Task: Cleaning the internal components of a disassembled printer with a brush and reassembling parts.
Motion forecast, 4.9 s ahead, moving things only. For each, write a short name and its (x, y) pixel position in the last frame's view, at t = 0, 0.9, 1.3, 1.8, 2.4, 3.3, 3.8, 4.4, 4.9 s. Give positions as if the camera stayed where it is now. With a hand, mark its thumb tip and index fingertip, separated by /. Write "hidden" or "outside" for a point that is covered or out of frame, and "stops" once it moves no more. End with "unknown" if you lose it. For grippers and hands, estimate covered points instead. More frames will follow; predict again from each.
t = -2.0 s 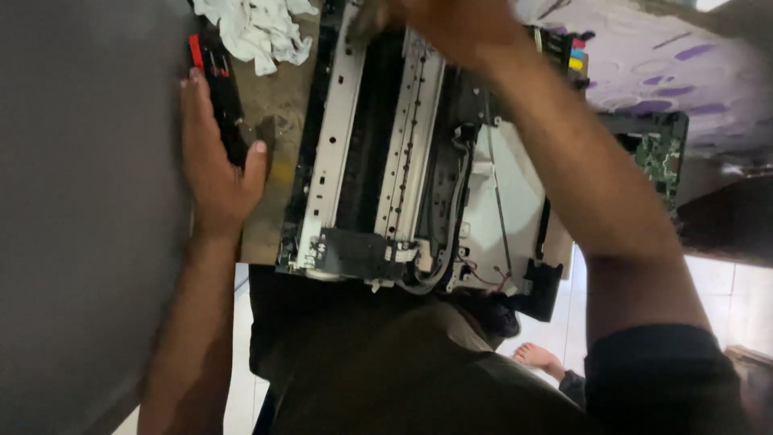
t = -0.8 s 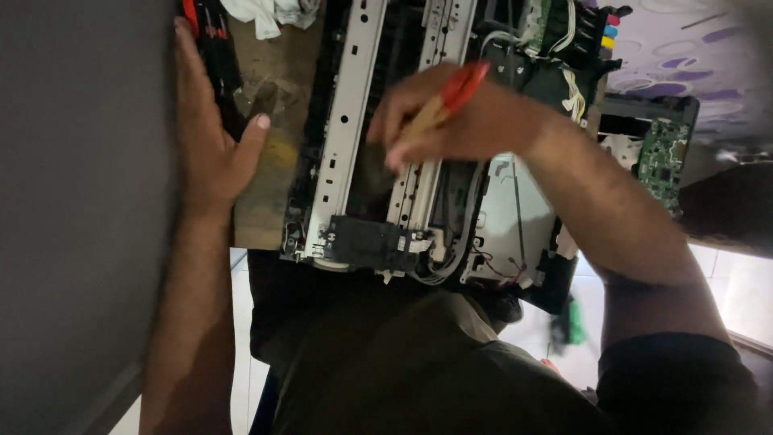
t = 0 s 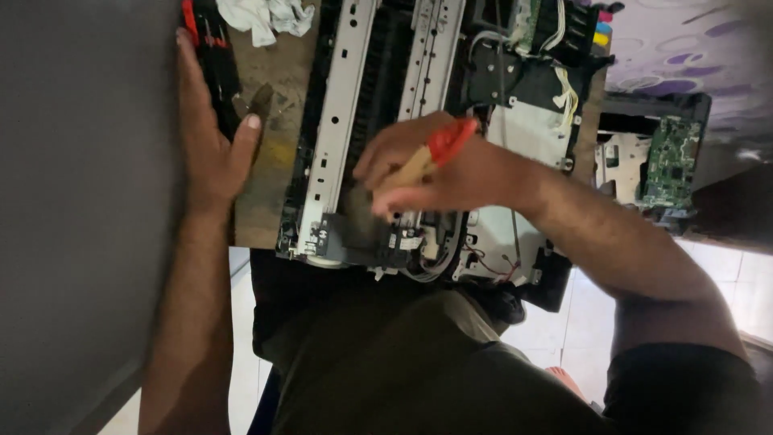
wooden paintbrush with red tip: (408, 174) (440, 121) (483, 129) (493, 56) (497, 70) (458, 124) (448, 162) (451, 178) (466, 114)
left hand: (252, 113)/(182, 46) (253, 117)/(185, 48) (250, 115)/(186, 44) (250, 115)/(186, 43) (249, 114)/(184, 41) (251, 115)/(188, 42) (250, 117)/(190, 45) (252, 116)/(191, 51) (254, 119)/(199, 53)
right hand: (375, 192)/(372, 189) (396, 148)/(402, 150) (446, 161)/(446, 166) (438, 82)/(448, 93) (446, 76)/(449, 93) (411, 146)/(422, 166) (409, 169)/(419, 181) (405, 185)/(419, 199) (428, 141)/(430, 156)

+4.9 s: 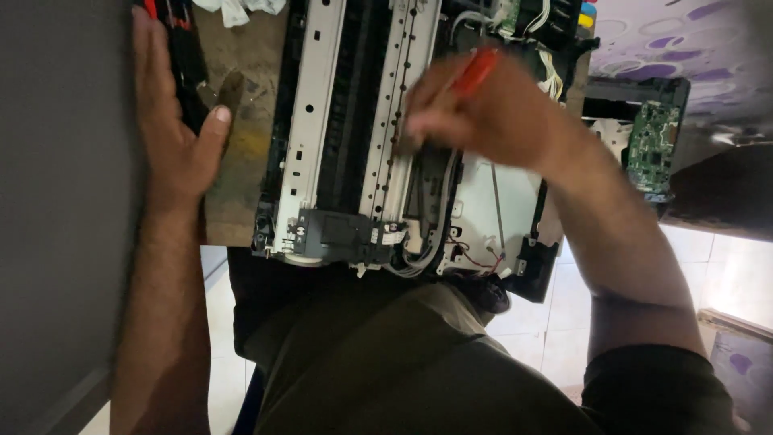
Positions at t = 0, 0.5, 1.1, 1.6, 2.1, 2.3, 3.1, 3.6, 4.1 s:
wooden paintbrush with red tip: (447, 99) (430, 87) (427, 120) (450, 55) (574, 56) (570, 122) (536, 135) stops
thin translucent encoder strip: (494, 169) (494, 169) (494, 169) (494, 169) (494, 169) (494, 169) (512, 150) (562, 133) (709, 168)
left hand: (220, 106)/(153, 32) (224, 104)/(154, 30) (224, 105)/(153, 28) (224, 100)/(152, 25) (220, 103)/(150, 25) (222, 105)/(155, 26) (224, 104)/(154, 27) (222, 104)/(152, 26) outside
right hand: (408, 129)/(410, 145) (389, 118)/(391, 126) (391, 145)/(389, 152) (408, 83)/(398, 84) (549, 37)/(540, 35) (544, 123)/(547, 132) (477, 53)/(493, 69) (516, 48)/(527, 74) (602, 149)/(602, 161)

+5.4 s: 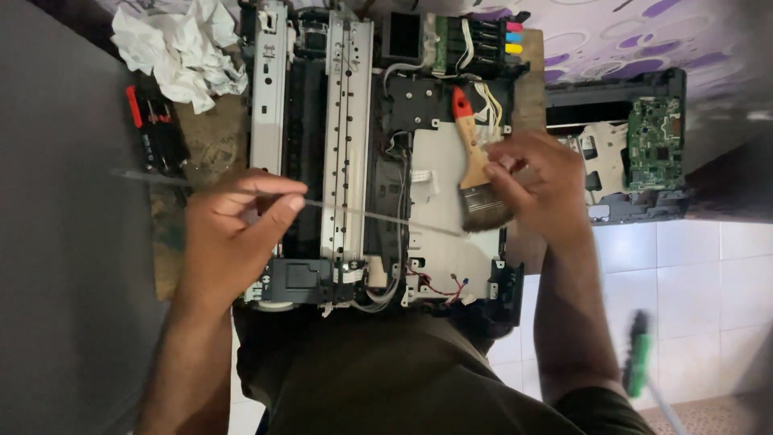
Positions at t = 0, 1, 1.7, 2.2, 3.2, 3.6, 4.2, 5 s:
thin translucent encoder strip: (326, 205) (437, 306) (370, 337) (348, 378) (290, 307) (294, 313) (377, 221) (324, 211)
black printer carriage: (300, 280) hidden hidden hidden hidden hidden (314, 278) (309, 231)
left hand: (302, 197)/(306, 189) (396, 298)/(398, 285) (375, 285)/(374, 273) (373, 290)/(372, 285) (335, 252)/(339, 247) (334, 267)/(334, 255) (295, 310)/(306, 256) (302, 279)/(289, 232)
right hand: (485, 165)/(488, 151) (465, 306)/(457, 305) (425, 293)/(423, 237) (410, 293)/(407, 262) (353, 261)/(353, 256) (374, 241)/(370, 232) (437, 167)/(431, 170) (366, 161)/(350, 169)

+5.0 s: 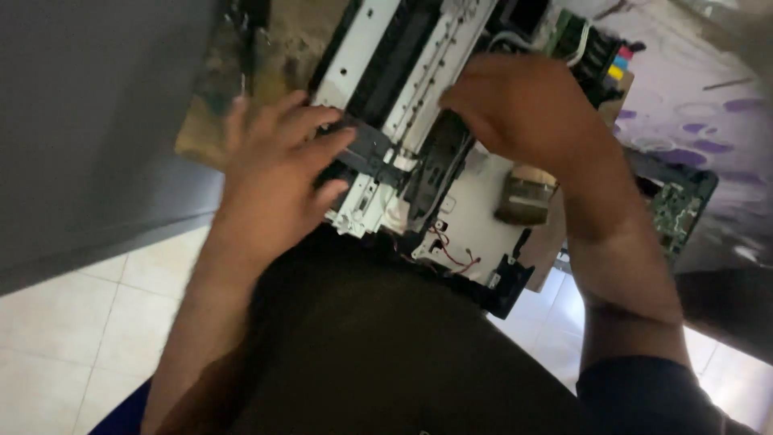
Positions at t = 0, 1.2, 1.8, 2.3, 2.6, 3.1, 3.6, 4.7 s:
thin translucent encoder strip: (437, 109) (403, 124) (393, 138) (382, 164) (359, 198) (337, 210) (334, 220) (355, 214)
black printer carriage: (365, 147) (354, 143) (354, 143) (354, 143) (352, 142) (355, 134) (364, 100) (371, 103)
left hand: (340, 188)/(353, 135) (328, 191)/(331, 173) (344, 194)/(339, 176) (357, 197)/(349, 191) (343, 207)/(339, 212) (320, 220)/(317, 225) (318, 231)/(314, 232) (346, 243)/(338, 163)
right hand: (456, 103)/(437, 103) (415, 113)/(402, 118) (408, 129)/(399, 130) (402, 144)/(395, 145) (387, 177)/(365, 138) (385, 179)/(353, 141) (380, 182)/(351, 147) (356, 211)/(369, 202)

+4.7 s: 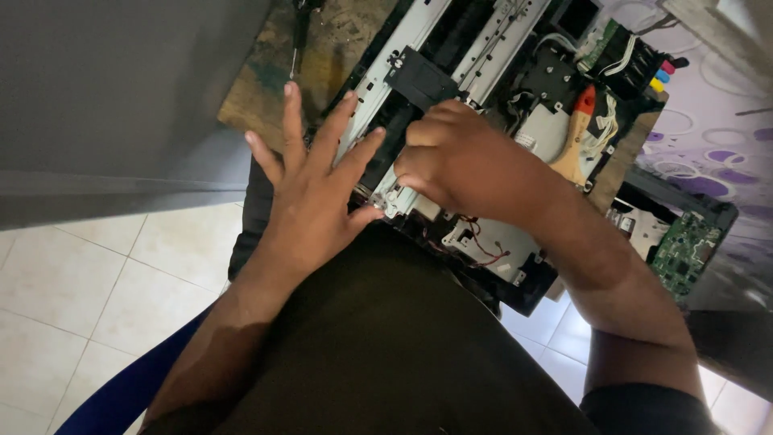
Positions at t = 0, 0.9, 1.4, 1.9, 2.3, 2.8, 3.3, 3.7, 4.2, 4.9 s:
thin translucent encoder strip: (391, 188) (387, 190) (387, 191) (384, 194) (384, 196) (388, 190) (385, 194) (385, 194) (383, 193) (408, 163)
left hand: (377, 220)/(381, 137) (388, 207)/(373, 191) (386, 207)/(374, 199) (384, 205)/(377, 199) (385, 205)/(375, 197) (387, 204)/(377, 201) (381, 214)/(374, 208) (377, 217)/(373, 209) (373, 224)/(369, 210) (365, 224)/(357, 208)
right hand: (395, 183)/(407, 178) (389, 170)/(404, 175) (391, 181)/(403, 180) (385, 191)/(399, 191) (388, 194)/(399, 192) (403, 187)/(406, 186) (399, 195)/(402, 191) (403, 192)/(403, 186) (412, 188)/(401, 180) (435, 196)/(433, 174)

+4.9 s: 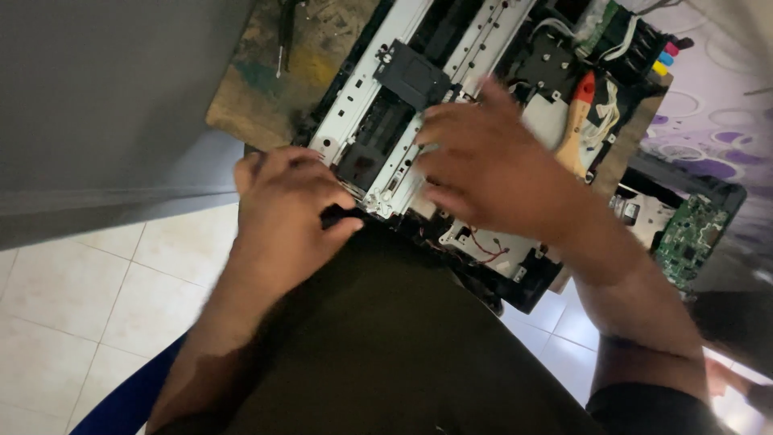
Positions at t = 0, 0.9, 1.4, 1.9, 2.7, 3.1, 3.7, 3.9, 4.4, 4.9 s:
disassembled printer chassis: (476, 126) (482, 115) (471, 111) (457, 104) (400, 101) (374, 107) (397, 101) (402, 101) stops
thin translucent encoder strip: (399, 163) (399, 163) (399, 163) (399, 163) (399, 163) (399, 163) (399, 163) (399, 163) (399, 163) (373, 26)
left hand: (358, 227)/(348, 211) (354, 71)/(348, 75) (351, 60)/(350, 73) (365, 6)/(357, 21) outside outside outside outside (145, 122)/(116, 78) (215, 104)/(196, 72)
right hand: (428, 196)/(425, 174) (590, 180)/(587, 153) (577, 194)/(572, 168) (542, 206)/(546, 197) (464, 244)/(457, 247) (623, 174)/(597, 177) (606, 137)/(558, 102) (612, 113)/(575, 97) (441, 16)/outside (450, 15)/(456, 10)

